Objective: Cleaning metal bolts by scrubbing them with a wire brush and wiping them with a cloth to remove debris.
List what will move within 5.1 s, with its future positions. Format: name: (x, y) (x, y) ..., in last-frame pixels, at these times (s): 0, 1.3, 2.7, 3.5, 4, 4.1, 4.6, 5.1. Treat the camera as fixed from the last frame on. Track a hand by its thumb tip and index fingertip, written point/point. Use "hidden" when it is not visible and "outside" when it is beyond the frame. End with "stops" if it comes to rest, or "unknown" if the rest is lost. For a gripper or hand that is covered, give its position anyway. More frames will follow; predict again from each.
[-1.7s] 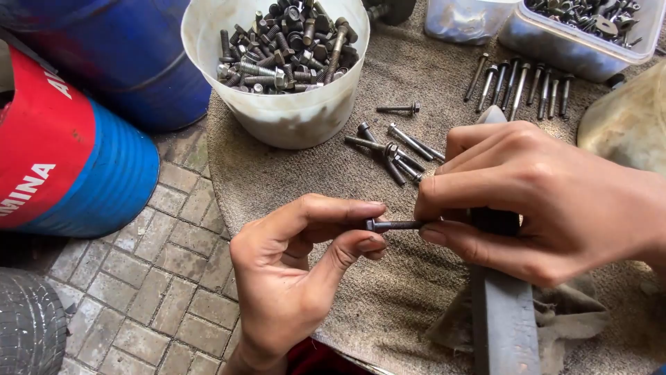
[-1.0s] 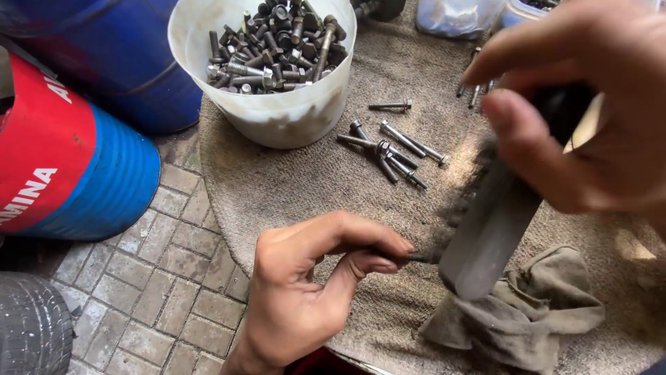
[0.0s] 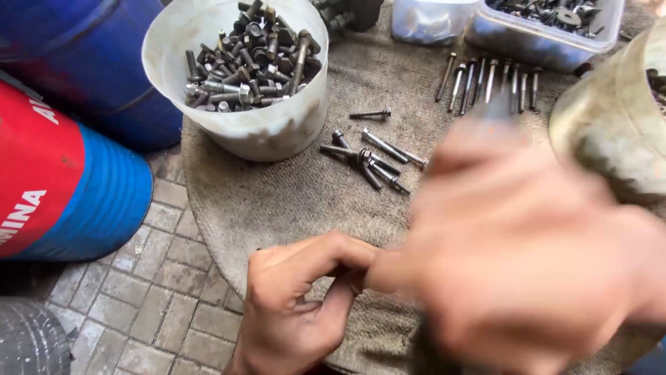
wire brush with grey handle: (473, 255) (451, 268) (469, 188) (458, 254) (486, 188) (482, 251) (478, 259) (466, 256)
dark flange bolt: hidden (353, 238) (389, 266) (394, 263) (398, 262) (410, 265) (373, 239) (364, 221)
left hand: (358, 267)/(379, 276) (326, 230)/(338, 220) (366, 258)/(384, 262) (348, 276)/(392, 261) (347, 259)/(383, 263) (361, 255)/(391, 267) (330, 238)/(346, 242) (324, 238)/(309, 234)
right hand: (435, 308)/(453, 293) (381, 257)/(398, 254) (409, 292)/(423, 299) (414, 219)/(437, 243) (457, 107)/(496, 69) (441, 129)/(455, 106) (408, 251)/(382, 232) (389, 232)/(387, 226)

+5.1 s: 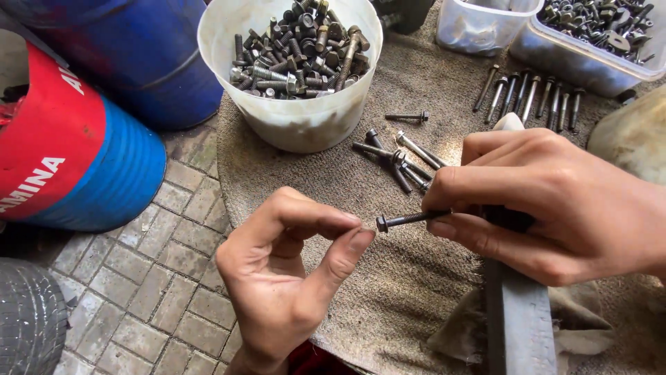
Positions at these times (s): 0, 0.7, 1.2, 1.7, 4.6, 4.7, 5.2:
wire brush with grey handle: (514, 266) (510, 217) (456, 157) (496, 270) (357, 253) stops
olive grey cloth: (552, 325) (552, 325) (552, 325) (552, 325) (562, 318) (562, 317) (570, 318)
dark flange bolt: (408, 220) (379, 207) (339, 186) (420, 251) hidden (455, 90) (465, 97)
left hand: (367, 232)/(352, 226) (364, 231)/(355, 204) (334, 220)/(316, 198) (405, 253)/(410, 242) unknown
right hand: (435, 233)/(429, 228) (447, 188)/(443, 171) (444, 165)/(449, 157) (469, 270)/(521, 259) (557, 308)/(533, 286) (561, 308)/(537, 287) (571, 310)/(542, 285)

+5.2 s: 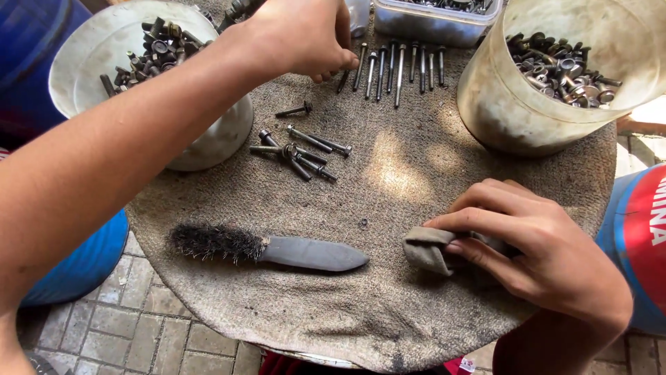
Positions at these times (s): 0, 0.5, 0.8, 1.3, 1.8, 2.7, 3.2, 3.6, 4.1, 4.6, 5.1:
dark flange bolt: (344, 77) (343, 81) (347, 83) (346, 81) (347, 86) (345, 75) (345, 74) (346, 75) (344, 75) (351, 59) (356, 59)
left hand: (361, 68)/(340, 65) (360, 71)/(348, 71) (361, 75)/(347, 71) (365, 75)/(348, 76) (362, 76)/(347, 80) (356, 94)/(371, 39) (356, 95)/(368, 39) (351, 102)/(347, 43) (341, 101)/(340, 58) (345, 82)/(351, 35) (350, 83)/(357, 42)

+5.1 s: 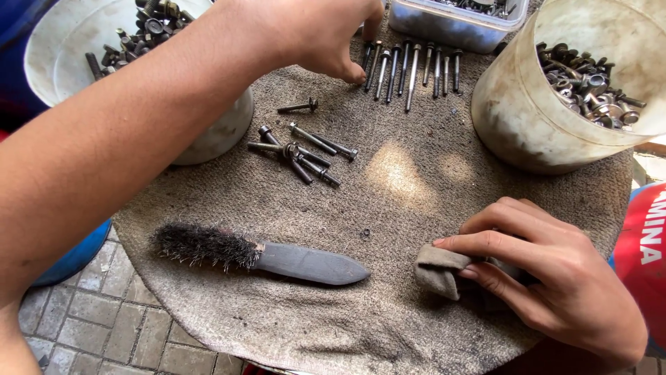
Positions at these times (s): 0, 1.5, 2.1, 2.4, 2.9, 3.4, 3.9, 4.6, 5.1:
silver bolt with washer: (319, 173) (319, 173) (319, 173) (319, 173) (319, 181) (280, 164) (274, 151) (266, 159) (285, 198)
left hand: (358, 84)/(368, 41) (308, 155)/(324, 143) (293, 160)/(306, 142) (287, 173)/(291, 164) (310, 200)/(321, 173) (286, 176)/(286, 177) (266, 167)/(268, 156) (200, 194)/(192, 167) (248, 217)/(233, 206)
right hand: (466, 266)/(438, 248) (466, 271)/(443, 241) (468, 270)/(444, 240) (467, 272)/(443, 239) (468, 270)/(446, 240) (467, 266)/(443, 237) (462, 265)/(440, 238) (284, 211)/(293, 168) (289, 210)/(283, 192)

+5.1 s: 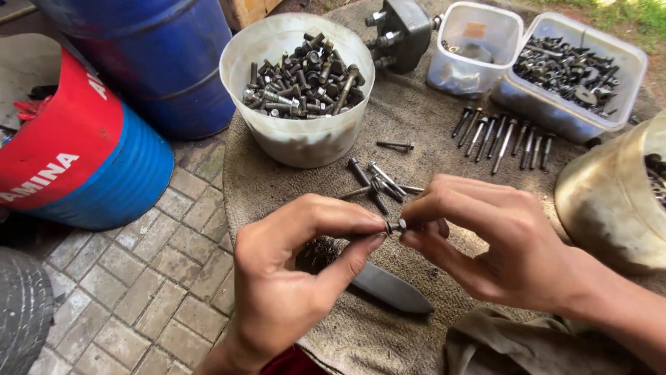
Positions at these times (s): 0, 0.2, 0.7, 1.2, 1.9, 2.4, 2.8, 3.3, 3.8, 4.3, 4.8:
silver bolt with washer: (389, 226) (368, 235) (368, 245) (370, 241) (370, 254) (365, 247) (378, 258) (377, 263) (376, 259) (380, 256) (379, 254)
left hand: (381, 235)/(378, 223) (376, 234)/(372, 219) (378, 242)/(368, 211) (375, 242)/(373, 222) (356, 255)/(371, 241) (357, 245)/(371, 241) (366, 251)/(378, 248) (360, 250)/(379, 248) (362, 249)/(377, 245) (372, 247)/(375, 240) (363, 242)/(375, 235)
right hand: (406, 239)/(402, 223) (405, 251)/(399, 211) (399, 248)/(388, 225) (403, 244)/(397, 225) (372, 318)/(380, 264) (396, 286)/(376, 222) (389, 296)/(376, 219) (393, 298)/(382, 229) (401, 295)/(396, 225) (398, 296)/(392, 236) (397, 292)/(394, 235)

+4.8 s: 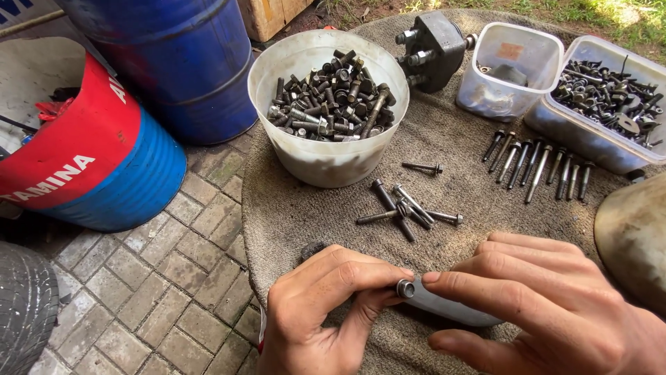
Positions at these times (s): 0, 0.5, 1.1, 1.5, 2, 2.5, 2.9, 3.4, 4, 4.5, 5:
wire brush with grey handle: (415, 292) (415, 292) (415, 292) (415, 292) (415, 292) (415, 292) (419, 290) (430, 292) (487, 229) (543, 234) (509, 342)
silver bolt with washer: (406, 290) (401, 290) (404, 287) (403, 286) (403, 289) (404, 289) (405, 287) (379, 270) (345, 303) (423, 296) (423, 304)
left hand: (397, 284)/(409, 276) (389, 286)/(407, 276) (400, 280)/(408, 276) (399, 278)/(406, 272) (397, 279)/(405, 274) (397, 281)/(405, 277) (402, 281)/(403, 276) (377, 267)/(380, 263) (340, 301)/(362, 278) (420, 307)/(418, 298) (405, 302)/(424, 301)
right hand: (430, 339)/(430, 276) (429, 334)/(432, 272) (430, 332)/(423, 273) (429, 333)/(424, 276) (427, 334)/(423, 275) (433, 337)/(423, 279) (450, 364)/(454, 323) (407, 308)/(410, 251) (480, 271)/(484, 214) (641, 197)/(489, 238) (460, 316)/(507, 322)

